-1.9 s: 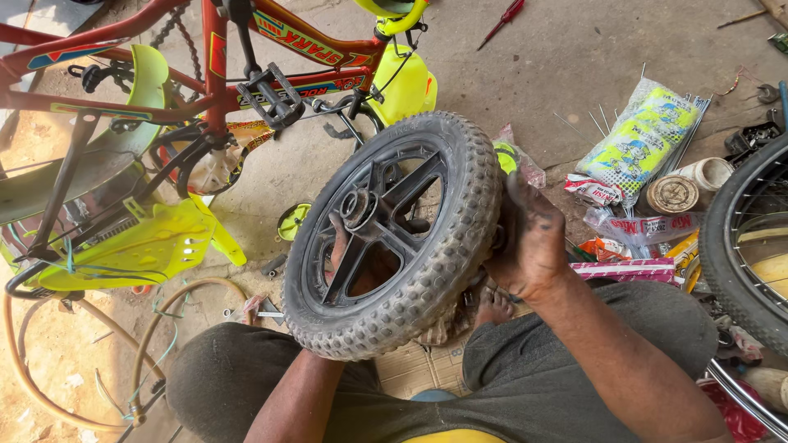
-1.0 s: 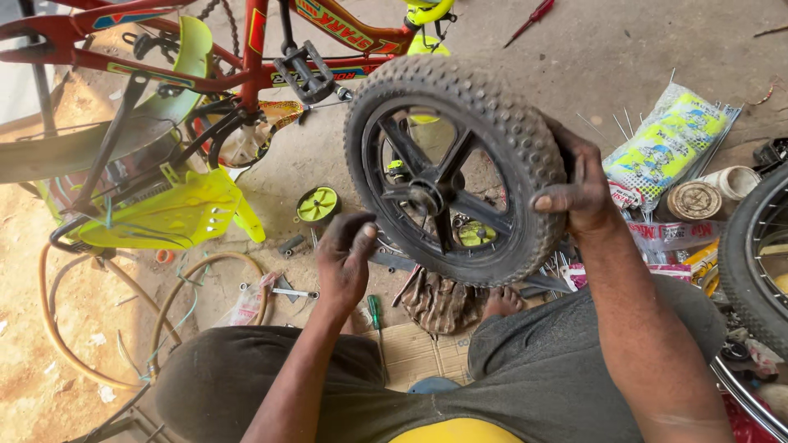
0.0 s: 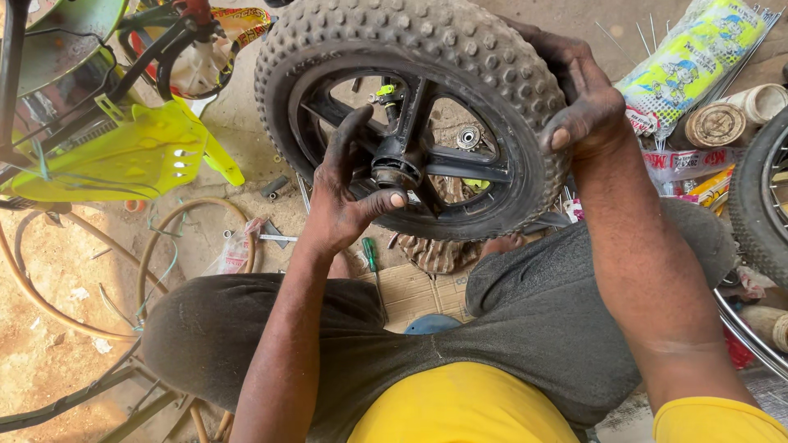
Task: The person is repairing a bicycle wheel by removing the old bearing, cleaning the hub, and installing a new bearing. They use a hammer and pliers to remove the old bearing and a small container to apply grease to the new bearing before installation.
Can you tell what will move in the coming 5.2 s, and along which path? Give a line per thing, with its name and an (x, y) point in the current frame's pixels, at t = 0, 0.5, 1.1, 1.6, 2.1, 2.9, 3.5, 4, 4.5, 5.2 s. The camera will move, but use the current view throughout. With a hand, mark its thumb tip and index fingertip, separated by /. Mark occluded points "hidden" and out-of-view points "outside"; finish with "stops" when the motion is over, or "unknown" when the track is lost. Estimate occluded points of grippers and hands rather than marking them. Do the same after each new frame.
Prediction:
small black five-spoke wheel: (412, 121) (352, 120) (290, 108) (279, 102) (321, 100) (357, 113) (360, 128) (355, 133) stops
green-handled screwdriver: (374, 271) (374, 271) (374, 271) (374, 271) (397, 283) (432, 128) (411, 174) (494, 107) (459, 151) (419, 179)
dirty brown striped rag: (437, 251) (437, 251) (437, 251) (405, 180) (405, 215) stops
left hand: (407, 207)/(366, 111) (390, 168)/(340, 122) (348, 146)/(296, 112) (333, 137)/(275, 108) (362, 156)/(315, 118) (396, 175)/(353, 122) (394, 188)/(354, 136) (394, 193)/(358, 142) stops
right hand: (556, 143)/(487, 34) (437, 111)/(435, 106) (402, 223)/(385, 208) (413, 206)/(410, 199) (393, 267)/(395, 263) (458, 154)/(436, 115) (447, 172)/(431, 172) (449, 158)/(426, 120) (446, 168)/(444, 152) (450, 181)/(408, 159)

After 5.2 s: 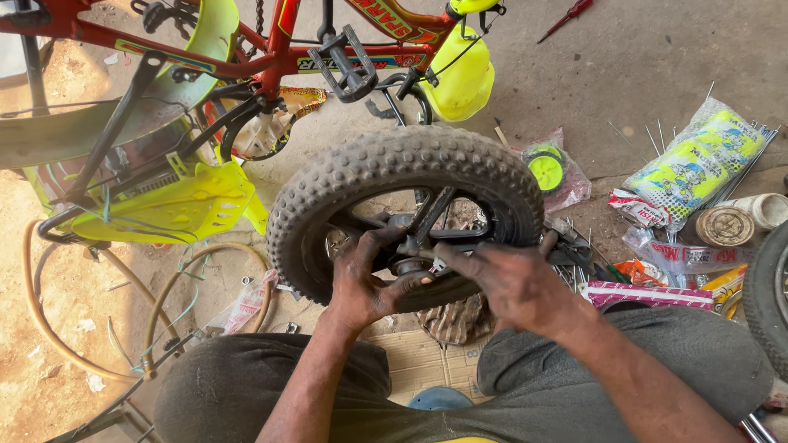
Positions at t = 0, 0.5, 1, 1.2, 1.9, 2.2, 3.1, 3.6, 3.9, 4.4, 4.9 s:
small black five-spoke wheel: (405, 219) (409, 224) (408, 227) (406, 232) (397, 230) (403, 270) (365, 246) (379, 252) (356, 191) (364, 176) (358, 189)
wooden-handled hammer: (548, 242) (548, 242) (548, 242) (548, 242) (548, 242) (548, 242) (523, 250) (527, 241) (533, 242) (529, 223) (454, 224)
green-handled screwdriver: (436, 252) (453, 227) (465, 207) (430, 261) (454, 341) stops
left hand: (429, 276)/(401, 228) (430, 282)/(406, 233) (430, 276)/(407, 230) (428, 276)/(407, 230) (404, 244)/(399, 222) (401, 243)/(402, 241) (358, 224)/(358, 225) (374, 229)/(376, 230) (349, 172)/(352, 176) (364, 167)/(343, 154) (347, 211)/(341, 199)
right hand: (479, 268)/(449, 247) (507, 249)/(507, 216) (484, 258)/(478, 223) (461, 279)/(437, 249) (416, 263)/(429, 226) (409, 253)/(417, 246) (515, 247)/(534, 254) (518, 246)/(533, 251) (521, 247)/(537, 251) (519, 231)/(519, 230) (447, 242)/(448, 239)

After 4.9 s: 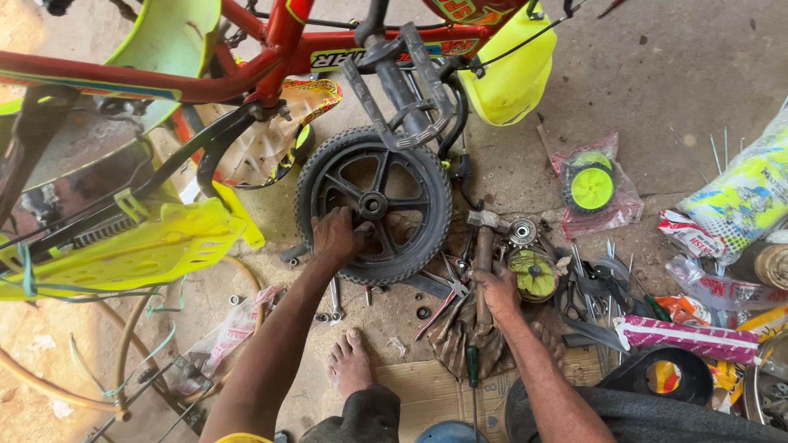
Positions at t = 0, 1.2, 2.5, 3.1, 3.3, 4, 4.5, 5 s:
small black five-spoke wheel: (373, 206) (341, 203) (339, 204) (337, 201) (336, 206) (361, 213) (359, 214) (371, 217)
wooden-handled hammer: (484, 258) (360, 212) (351, 218) (359, 206) (382, 210) (463, 239) hidden hidden
left hand: (359, 232)/(352, 215) (349, 216)/(335, 193) (343, 222)/(330, 206) (340, 219)/(329, 203) (328, 227)/(314, 205) (312, 248)/(314, 247) (306, 252)/(329, 259) (365, 276)/(360, 270)
right hand: (472, 275)/(472, 268) (372, 240)/(377, 197) (369, 251)/(367, 208) (373, 239)/(375, 199) (388, 239)/(398, 201) (433, 259)/(457, 242) (437, 233)/(455, 200) (474, 223)/(461, 212)

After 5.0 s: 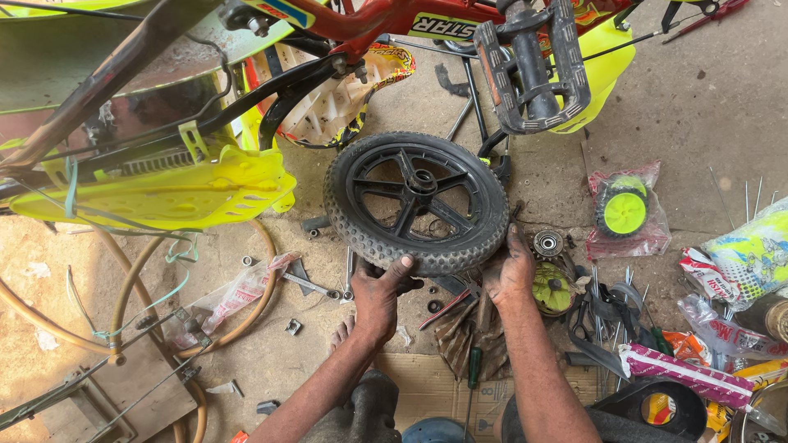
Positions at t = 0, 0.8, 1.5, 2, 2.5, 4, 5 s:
small black five-spoke wheel: (416, 203) (416, 208) (488, 240) (497, 244) (508, 242) (498, 211) (396, 203)
left hand: (408, 260)/(397, 253) (391, 284)/(389, 279) (436, 333)/(431, 273) (443, 335)/(445, 284) (456, 342)/(459, 288) (453, 235)/(444, 208) (387, 227)/(375, 206)
right hand: (515, 227)/(500, 215) (509, 228)/(507, 212) (554, 219)/(576, 188) (571, 231)/(588, 203) (602, 232)/(598, 203) (595, 217)/(574, 209) (501, 261)/(539, 252)

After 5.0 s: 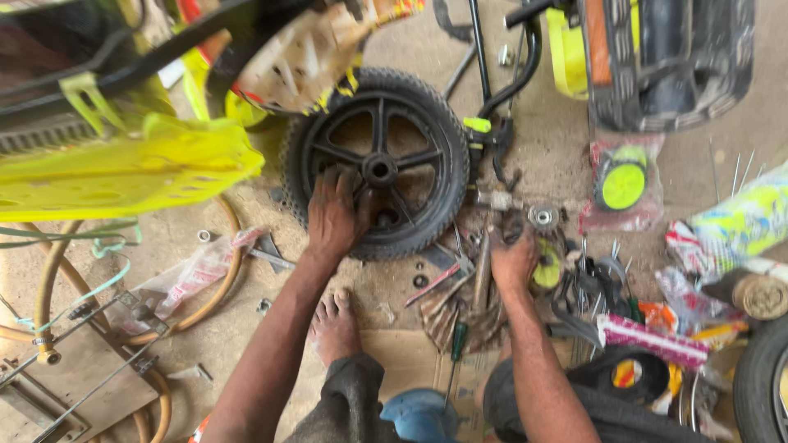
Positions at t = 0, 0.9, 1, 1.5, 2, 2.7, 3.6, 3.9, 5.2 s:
small black five-spoke wheel: (377, 165) (371, 171) (369, 173) (372, 183) (368, 168) (365, 171) (363, 207) (373, 292) (377, 128)
wooden-handled hammer: (485, 246) (419, 208) (422, 209) (419, 209) (408, 179) (391, 171) (507, 259) (524, 260) (524, 269)
left hand: (367, 193)/(352, 168) (377, 188)/(369, 153) (376, 187)/(367, 151) (373, 185)/(368, 150) (377, 187)/(360, 162) (366, 185)/(355, 157) (366, 223)/(347, 201) (353, 285)/(348, 271) (340, 196)/(337, 177)
right hand: (490, 226)/(530, 216) (413, 190)/(417, 185) (418, 186)/(412, 186) (410, 192)/(409, 190) (402, 181)/(407, 165) (380, 180)/(392, 170) (507, 228)/(504, 225) (528, 234)/(525, 230) (436, 196)/(431, 186)

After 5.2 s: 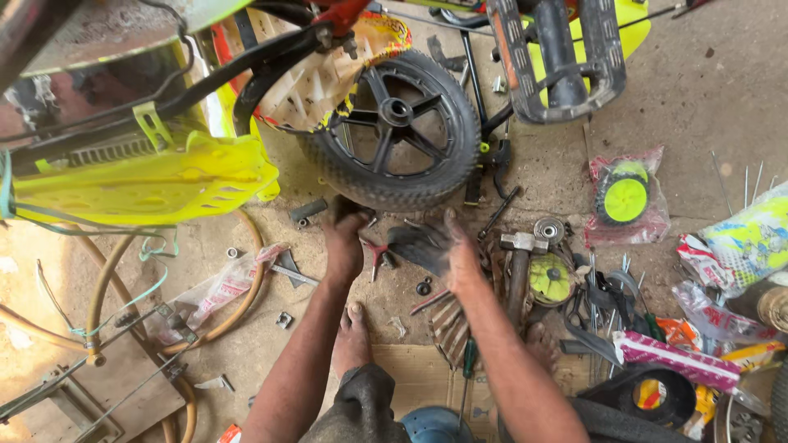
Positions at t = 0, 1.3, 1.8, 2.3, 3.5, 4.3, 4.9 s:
small black five-spoke wheel: (392, 128) (392, 128) (392, 128) (379, 158) (367, 165) stops
metal pliers: hidden (466, 252) (466, 252) (466, 252) (466, 252) (439, 283) (362, 163)
long silver ring spanner: hidden (317, 295) (319, 338) stops
left hand: (362, 219)/(360, 202) (295, 335)/(289, 327) (348, 269)/(336, 253) (391, 239)/(376, 214) (352, 250)/(343, 233) (411, 294)/(418, 281) (350, 205)/(341, 185)
right hand: (449, 217)/(446, 210) (380, 228)/(369, 239) (462, 281)/(459, 272) (422, 300)/(434, 272) (519, 250)/(524, 243) (449, 289)/(454, 270) (507, 276)/(541, 264)

